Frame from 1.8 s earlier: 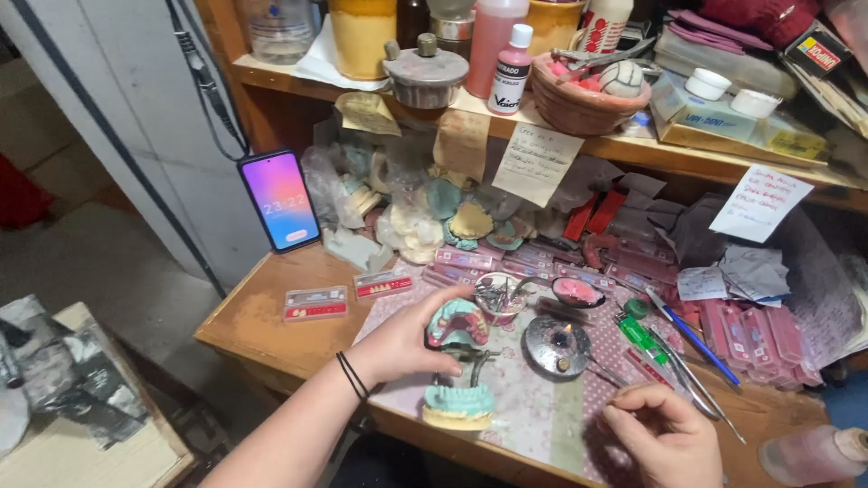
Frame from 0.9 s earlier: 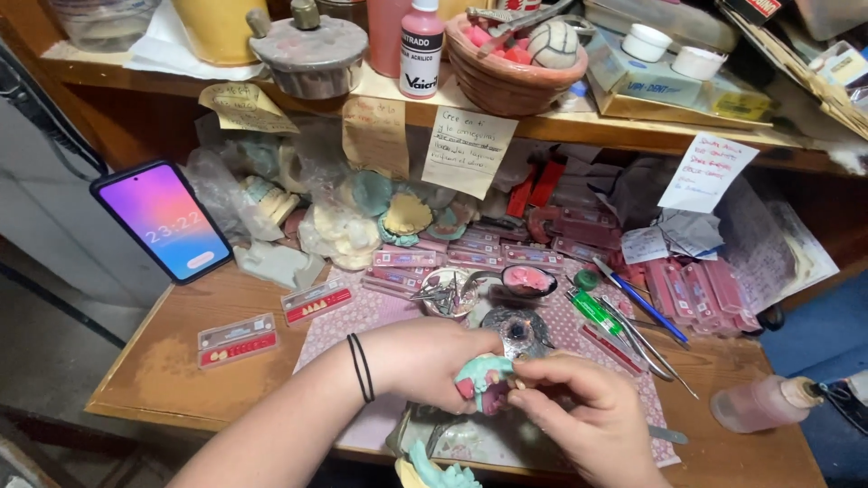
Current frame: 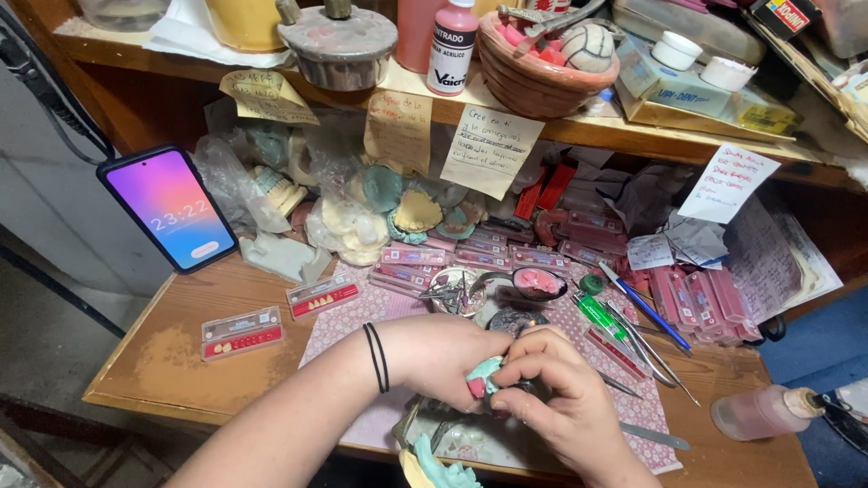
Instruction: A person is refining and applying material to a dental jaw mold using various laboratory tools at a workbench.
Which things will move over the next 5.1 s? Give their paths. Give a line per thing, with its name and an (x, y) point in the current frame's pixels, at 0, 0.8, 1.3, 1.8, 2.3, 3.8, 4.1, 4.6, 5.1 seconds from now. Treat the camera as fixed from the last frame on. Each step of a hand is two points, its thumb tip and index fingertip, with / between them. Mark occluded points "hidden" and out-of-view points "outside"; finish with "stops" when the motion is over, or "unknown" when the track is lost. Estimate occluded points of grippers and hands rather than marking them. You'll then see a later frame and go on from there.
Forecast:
left hand: (478, 408)/(494, 369) (475, 410)/(490, 367) (477, 410)/(499, 368) (478, 409)/(492, 373) (472, 404)/(485, 375) (469, 362)/(494, 340) (470, 369)/(493, 356) (458, 378)/(464, 359) (474, 401)/(460, 364)
right hand: (492, 396)/(498, 385) (500, 388)/(494, 372) (497, 389)/(494, 383) (494, 402)/(493, 393) (485, 395)/(488, 381) (452, 472)/(525, 340) (454, 486)/(497, 345) outside/(506, 341) (493, 416)/(483, 363)

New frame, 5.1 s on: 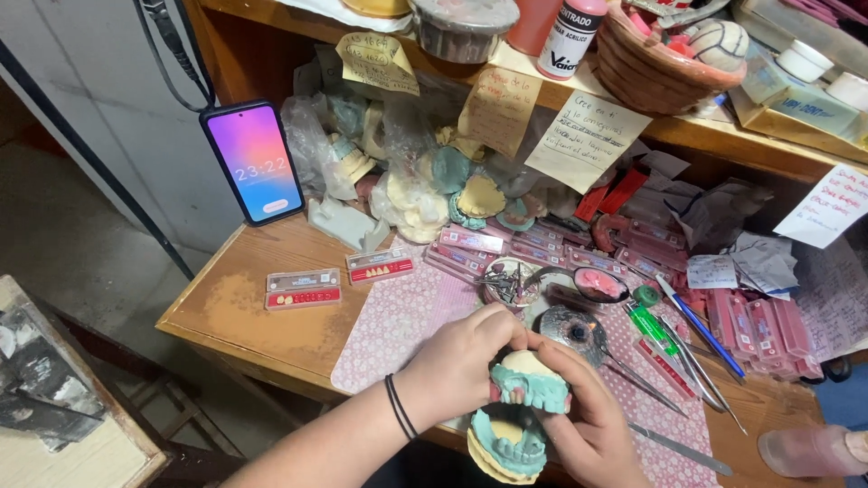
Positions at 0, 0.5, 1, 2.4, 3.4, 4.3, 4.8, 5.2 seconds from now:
dental jaw mold on metal articulator: (517, 412) (517, 406) (517, 407) (520, 407) (538, 410) (533, 383) (546, 390) (538, 377)
metal wax carving tool: (642, 384) (642, 384) (642, 384) (642, 384) (642, 384) (644, 385) (656, 368) (640, 371)
left hand: (525, 387)/(516, 348) (509, 408)/(497, 405) (507, 396)/(495, 406) (507, 409)/(500, 402) (538, 407)/(533, 304) (536, 387)/(541, 307) (553, 384)/(540, 343) (547, 383)/(538, 323)
right hand: (543, 404)/(539, 351) (535, 405)/(539, 364) (535, 406)/(540, 364) (543, 406)/(538, 361) (560, 399)/(570, 345) (665, 404)/(652, 400) (648, 360)/(629, 344) (651, 376)/(626, 358)

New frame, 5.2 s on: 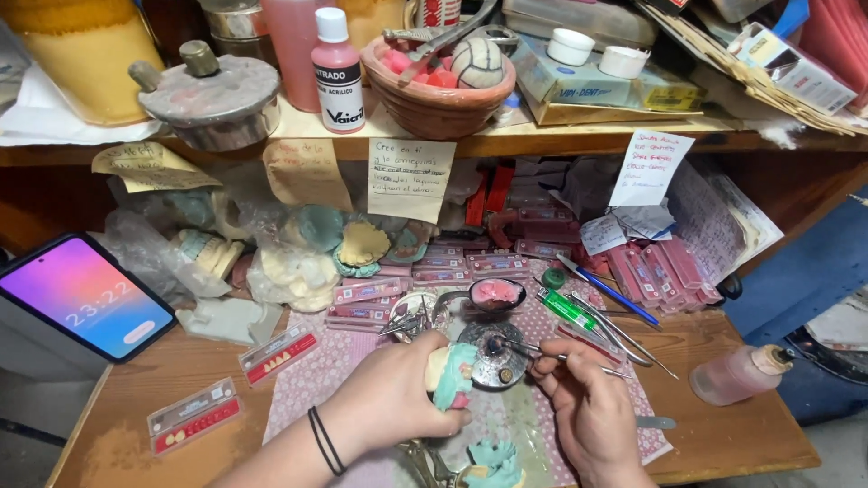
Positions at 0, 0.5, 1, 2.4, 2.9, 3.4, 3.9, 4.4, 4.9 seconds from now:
metal wax carving tool: (563, 359) (563, 358) (588, 331) (574, 353) (547, 387) (537, 400) (541, 415) (543, 410) (535, 411)
left hand: (468, 421)/(449, 355) (463, 417)/(450, 362) (465, 416)/(448, 361) (458, 424)/(454, 364) (454, 429)/(450, 368) (452, 430)/(450, 374) (452, 431)/(450, 372) (453, 428)/(449, 373) (449, 430)/(452, 364)
right hand: (575, 359)/(549, 349) (584, 357)/(554, 347) (583, 321)/(560, 316) (584, 349)/(562, 342) (566, 387)/(537, 385) (551, 408)/(523, 399) (548, 418)/(526, 415) (551, 415)/(529, 409) (537, 414)/(515, 409)

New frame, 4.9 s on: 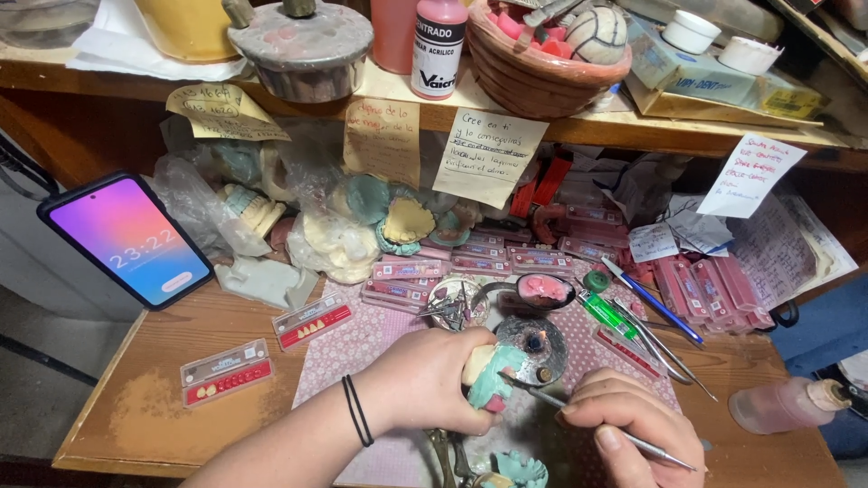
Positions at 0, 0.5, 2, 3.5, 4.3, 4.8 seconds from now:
dental jaw mold on metal articulator: (490, 411) (490, 411) (488, 412) (472, 423) (451, 421) (430, 289)
metal wax carving tool: (599, 420) (607, 413) (660, 351) (597, 425) (646, 388) (647, 342)
left hand: (489, 425)/(491, 356) (491, 424)/(490, 362) (490, 426)/(489, 365) (444, 485)/(439, 348) (452, 432)/(470, 444) (453, 300)/(456, 278)
right hand: (602, 424)/(569, 414) (613, 417)/(583, 410) (654, 341)/(630, 329) outside/(584, 447) (616, 407)/(606, 372) (648, 333)/(619, 322)

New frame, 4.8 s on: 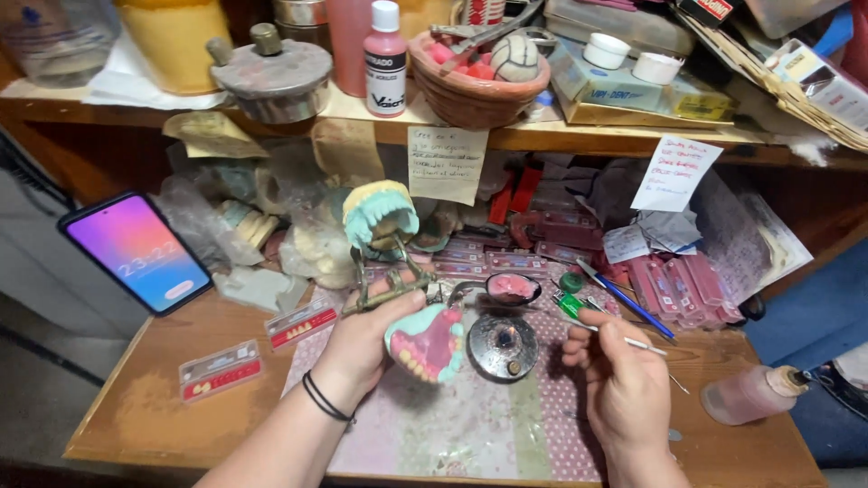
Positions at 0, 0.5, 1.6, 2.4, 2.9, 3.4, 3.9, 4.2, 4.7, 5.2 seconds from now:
dental jaw mold on metal articulator: (403, 287) (418, 312) (431, 328) (432, 327) (426, 326) (417, 338) stops
metal wax carving tool: (608, 333) (584, 317) (570, 375) (545, 415) (580, 348) (586, 319) (581, 341) (574, 346) (529, 414) (535, 428)
left hand: (423, 297)/(428, 278) (433, 320)/(439, 302) (444, 332)/(448, 338) (444, 333)/(448, 331) (438, 333)/(435, 340) (427, 342)/(428, 332) (428, 347)/(429, 338) (427, 344)/(430, 344) (430, 346)/(422, 356) (428, 344)/(428, 347)
right hand: (607, 324)/(583, 316) (592, 312)/(575, 309) (587, 369)/(561, 369) (554, 421)/(533, 412) (585, 340)/(564, 336) (598, 312)/(579, 311) (595, 333)/(573, 331) (595, 339)/(574, 339) (539, 416)/(518, 415) (542, 435)/(522, 426)

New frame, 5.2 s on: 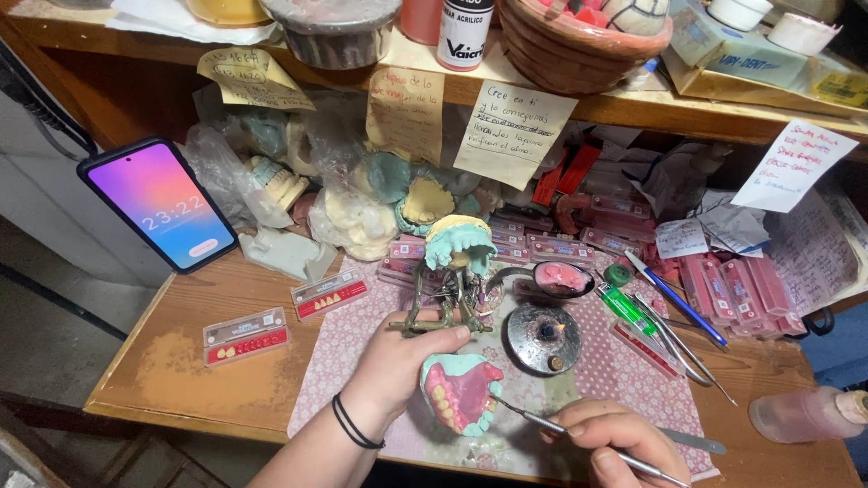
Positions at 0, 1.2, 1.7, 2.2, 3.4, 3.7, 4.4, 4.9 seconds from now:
metal wax carving tool: (589, 441) (644, 327) (577, 425) (567, 440) (618, 349) (622, 354) (628, 357) (630, 358)
left hand: (466, 333)/(465, 335) (465, 334)/(462, 334) (464, 331)/(460, 334) (463, 330)/(459, 331) (464, 331)/(460, 338) (465, 332)/(460, 341) (463, 330)/(447, 338) (463, 330)/(449, 345)
right hand: (598, 450)/(572, 436) (662, 322)/(633, 315) (591, 429)/(558, 423) (591, 453)/(564, 442) (634, 339)/(606, 336) (640, 345)/(611, 342) stops

